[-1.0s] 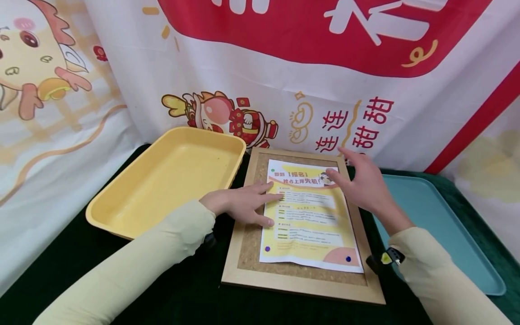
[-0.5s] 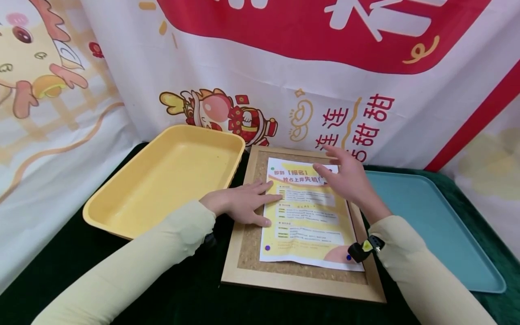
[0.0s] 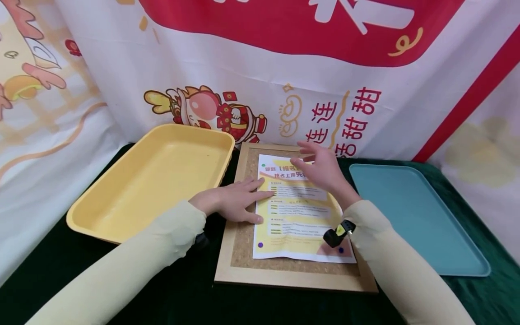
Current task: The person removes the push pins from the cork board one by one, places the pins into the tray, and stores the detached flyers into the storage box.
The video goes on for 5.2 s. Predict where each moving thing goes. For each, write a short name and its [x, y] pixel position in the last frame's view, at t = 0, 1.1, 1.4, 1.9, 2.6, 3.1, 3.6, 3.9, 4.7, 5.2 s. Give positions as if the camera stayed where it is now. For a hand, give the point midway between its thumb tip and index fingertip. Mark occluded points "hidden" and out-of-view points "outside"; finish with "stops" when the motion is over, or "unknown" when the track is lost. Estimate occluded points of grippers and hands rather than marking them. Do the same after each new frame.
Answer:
right hand: [290, 151] [269, 160] [268, 161] [265, 164] [261, 164] stops

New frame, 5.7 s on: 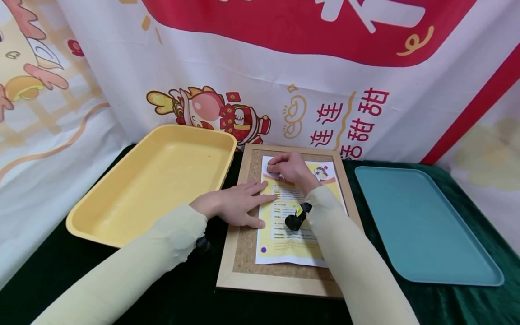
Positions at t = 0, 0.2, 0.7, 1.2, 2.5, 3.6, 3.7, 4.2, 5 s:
green push pin: [268, 167] [268, 166] [271, 167] [287, 162] [329, 159] [358, 155] [360, 155] [371, 162] [373, 177]
right hand: [264, 165] [264, 165] [267, 166] [282, 160] [325, 154] [354, 148] [357, 148] [367, 156] [372, 173]

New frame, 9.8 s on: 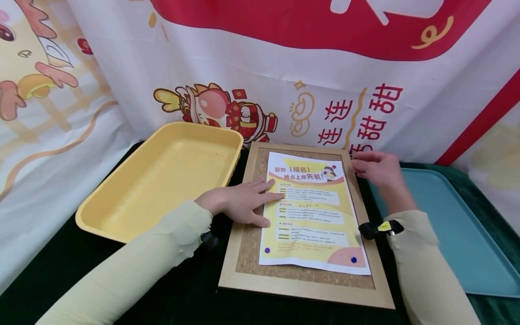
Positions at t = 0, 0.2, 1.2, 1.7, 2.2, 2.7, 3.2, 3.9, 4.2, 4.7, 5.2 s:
right hand: [348, 156] [342, 158] [334, 169] [331, 167] [330, 166] [330, 167] [330, 167] [332, 168] [333, 169] stops

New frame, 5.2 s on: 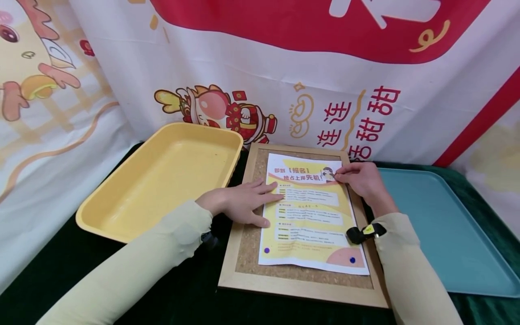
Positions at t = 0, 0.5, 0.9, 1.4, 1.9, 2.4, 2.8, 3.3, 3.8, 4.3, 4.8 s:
red push pin: [335, 174] [336, 174] [338, 173] [346, 171] [356, 169] [371, 168] [380, 170] [387, 179] [389, 184] stops
right hand: [332, 174] [333, 174] [333, 173] [342, 169] [353, 167] [370, 166] [377, 167] [385, 176] [386, 180] [387, 183] unknown

